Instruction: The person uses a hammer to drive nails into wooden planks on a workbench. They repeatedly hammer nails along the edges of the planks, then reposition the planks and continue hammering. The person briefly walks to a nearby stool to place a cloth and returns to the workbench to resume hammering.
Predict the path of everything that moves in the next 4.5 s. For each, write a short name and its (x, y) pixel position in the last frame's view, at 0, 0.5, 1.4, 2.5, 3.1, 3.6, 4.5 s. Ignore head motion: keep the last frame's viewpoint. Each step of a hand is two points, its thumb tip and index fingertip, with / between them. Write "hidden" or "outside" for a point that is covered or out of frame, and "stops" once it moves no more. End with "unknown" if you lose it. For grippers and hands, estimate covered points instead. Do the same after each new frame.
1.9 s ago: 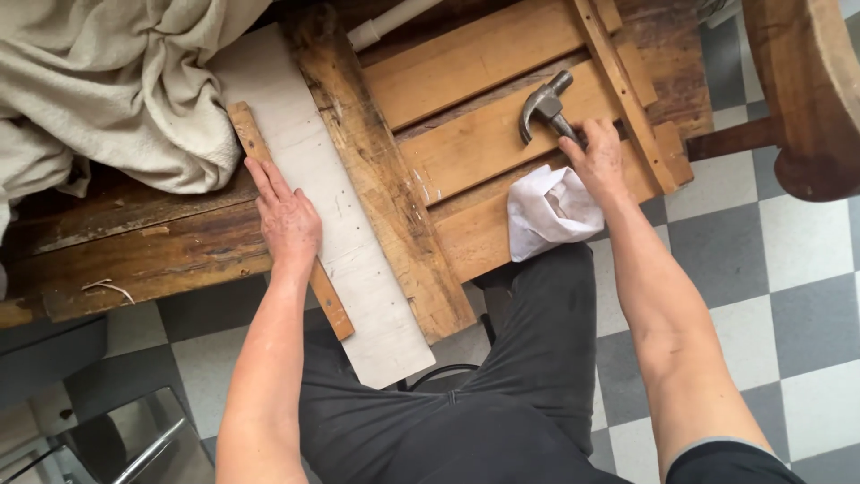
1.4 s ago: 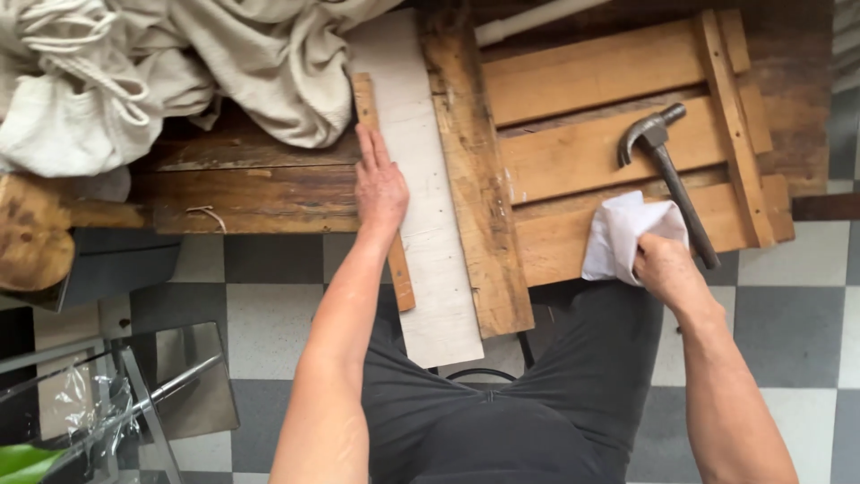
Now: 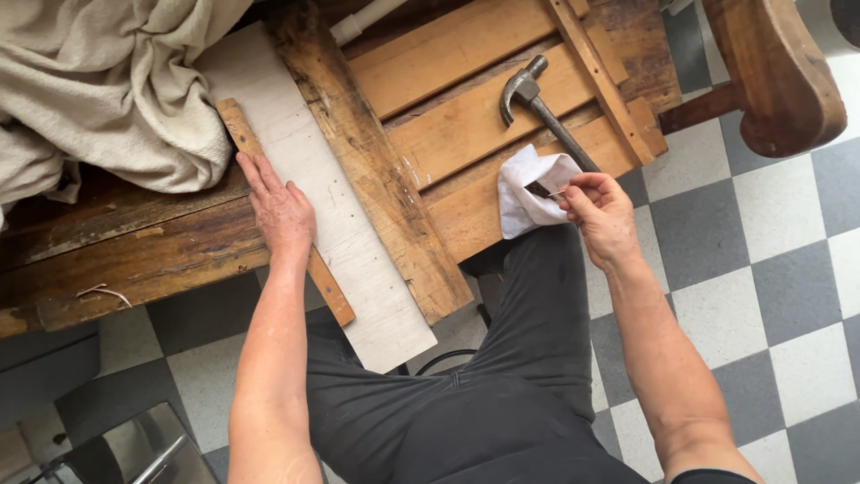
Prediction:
claw hammer: (552, 124) (552, 124) (552, 124) (552, 113) (557, 110) (523, 69) (318, 90)
small metal nail: (552, 196) (489, 199) (330, 190) (277, 87) (280, 90) (281, 92) (287, 95)
left hand: (290, 188)/(259, 157) (280, 178)/(266, 160) (339, 197)/(346, 187) (289, 88)/(286, 90) (292, 93)/(287, 91) (291, 93)/(290, 93) (299, 99)/(292, 95)
right hand: (568, 188)/(574, 178) (492, 204)/(505, 183) (456, 176)/(457, 159) (557, 133)/(564, 119) (563, 128)/(573, 115) (527, 102)/(532, 85) (331, 109)/(330, 94)

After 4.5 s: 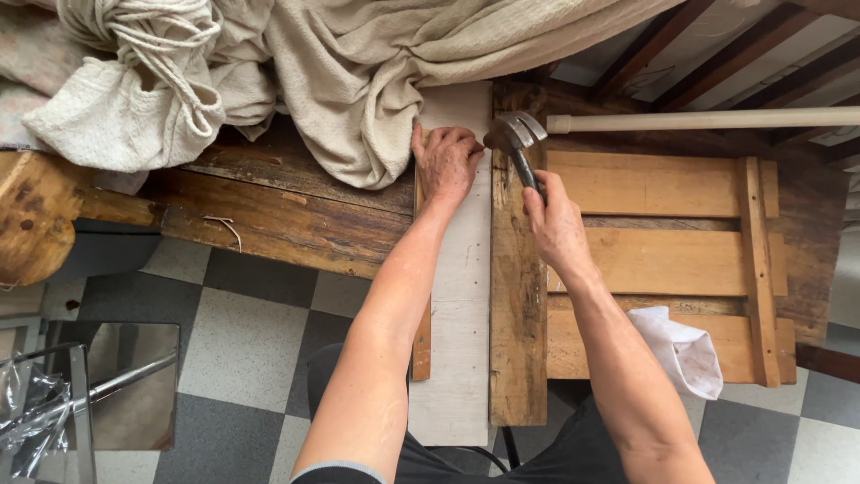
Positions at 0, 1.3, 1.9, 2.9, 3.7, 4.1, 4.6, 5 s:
claw hammer: (524, 168) (518, 175) (536, 184) (511, 179) (514, 173) (514, 172) (526, 159) (531, 156)
left hand: (482, 154)/(479, 148) (478, 155)/(474, 147) (438, 205)/(423, 171) (435, 203)/(419, 168) stops
right hand: (527, 191)/(529, 175) (521, 197)/(523, 179) (531, 204)/(532, 203) (498, 202)/(509, 206) (497, 196)/(508, 203) (505, 191)/(518, 199) (512, 180)/(521, 188) (520, 180)/(527, 184)

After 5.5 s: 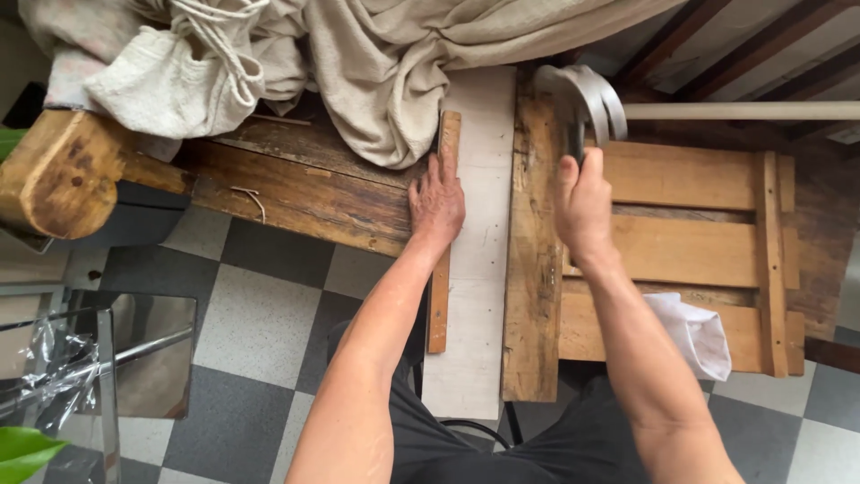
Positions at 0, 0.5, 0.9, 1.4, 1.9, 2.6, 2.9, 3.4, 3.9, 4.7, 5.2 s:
claw hammer: (578, 137) (543, 156) (539, 156) (536, 150) (529, 144) (525, 150) (543, 147) (529, 182) (651, 359) (717, 409) (676, 423)
small white cloth bag: (692, 335) (692, 335) (692, 335) (692, 335) (692, 335) (692, 335) (692, 335) (692, 335) (692, 335) (672, 335) (647, 443)
left hand: (457, 184)/(445, 148) (457, 182)/(446, 145) (457, 183)/(445, 147) (457, 182)/(445, 147) (456, 182)/(445, 151) (456, 182)/(446, 148) (456, 183)/(446, 151) (456, 183)/(445, 150) (453, 181)/(448, 157) (657, 329)/(674, 315) (615, 417)/(625, 407)
right hand: (555, 160)/(561, 161) (527, 181)/(537, 187) (518, 182)/(530, 190) (521, 173)/(534, 186) (523, 159)/(538, 172) (515, 166)/(533, 180) (530, 167)/(539, 179) (526, 197)/(540, 210) (652, 374)/(634, 370) (713, 421)/(715, 410) (669, 448)/(672, 425)

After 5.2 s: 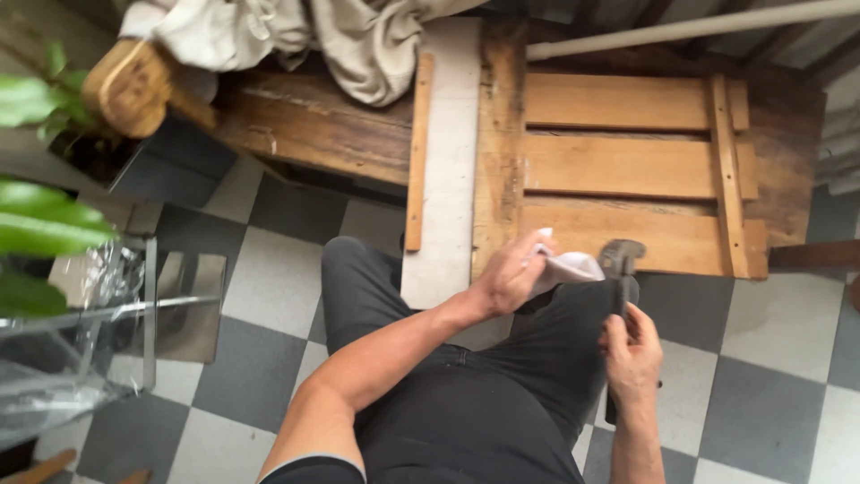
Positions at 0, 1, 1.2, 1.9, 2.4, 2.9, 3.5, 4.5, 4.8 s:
claw hammer: (621, 298) (534, 256) (542, 243) (457, 243) (517, 242) (425, 228) outside outside outside
small white cloth bag: (564, 269) (520, 272) (524, 245) (426, 286) (331, 476) outside outside outside outside
left hand: (541, 256)/(553, 253) (535, 260)/(528, 262) (538, 237)/(515, 250) (442, 243)/(436, 252) (261, 450)/(311, 434) outside outside outside outside
right hand: (614, 318)/(620, 304) (541, 272)/(546, 249) (550, 253)/(553, 228) (480, 256)/(468, 222) (541, 250)/(527, 233) (399, 132)/(396, 124) outside outside outside

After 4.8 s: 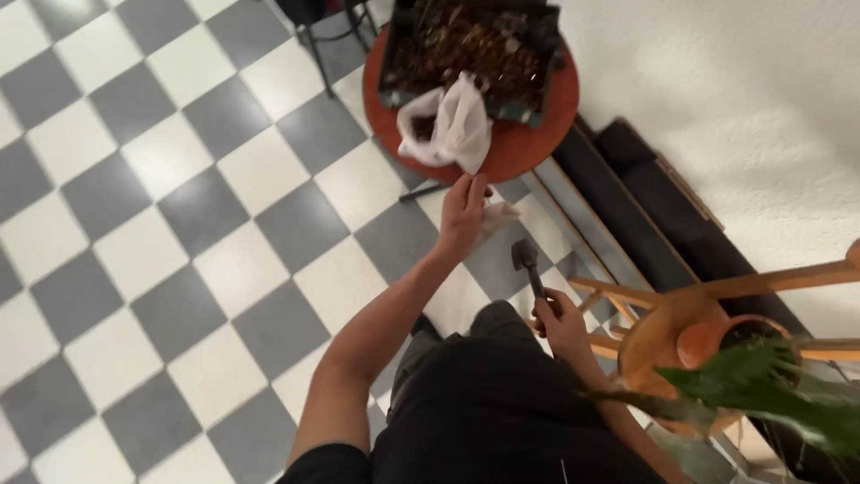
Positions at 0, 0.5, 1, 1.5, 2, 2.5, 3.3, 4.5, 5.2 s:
claw hammer: (536, 285) (561, 116) (478, 58) (482, 59) (482, 59) hidden hidden hidden hidden
small white cloth bag: (494, 219) (510, 139) (511, 132) (505, 134) (531, 119) hidden hidden hidden hidden
left hand: (480, 175)/(489, 194) (520, 123)/(519, 133) (520, 158)/(521, 156) (493, 155)/(503, 144) (540, 162)/(552, 137) (550, 455)/(547, 451) outside outside outside
right hand: (539, 299)/(540, 291) (558, 118)/(564, 114) (479, 55)/(480, 40) (558, 147)/(560, 144) (486, 373)/(487, 370) outside outside outside outside

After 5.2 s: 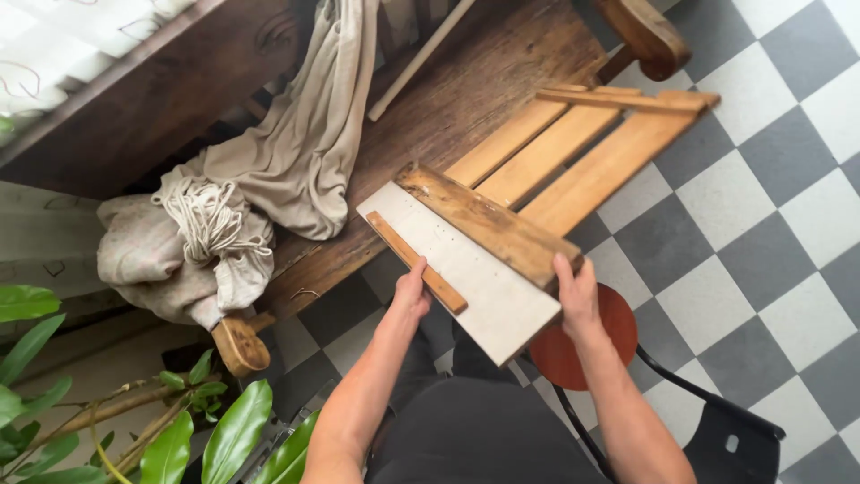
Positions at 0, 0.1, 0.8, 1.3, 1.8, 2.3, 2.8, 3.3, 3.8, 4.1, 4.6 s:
slatted wooden panel with white board: (517, 191) (521, 187) (515, 106) (491, 61) (488, 63) (466, 59) (485, 114) (515, 136) (565, 154) (560, 158) (525, 184)
left hand: (427, 254)/(428, 265) (427, 246)/(424, 260) (380, 213)/(361, 176) (377, 181)/(366, 156) (374, 180)/(363, 154) (401, 178)/(382, 175) (450, 186)/(423, 176) (506, 217)/(471, 198) (562, 260)/(545, 233) (570, 269)/(556, 241) (494, 272)/(494, 282)
right hand: (552, 255)/(562, 254) (544, 246)/(578, 222) (491, 94)/(515, 68) (480, 29)/(480, 23) outside/(459, 35) outside (518, 279)/(531, 291) (588, 290)/(588, 292) (622, 266)/(584, 257) (604, 229)/(573, 224) (546, 262)/(526, 264)

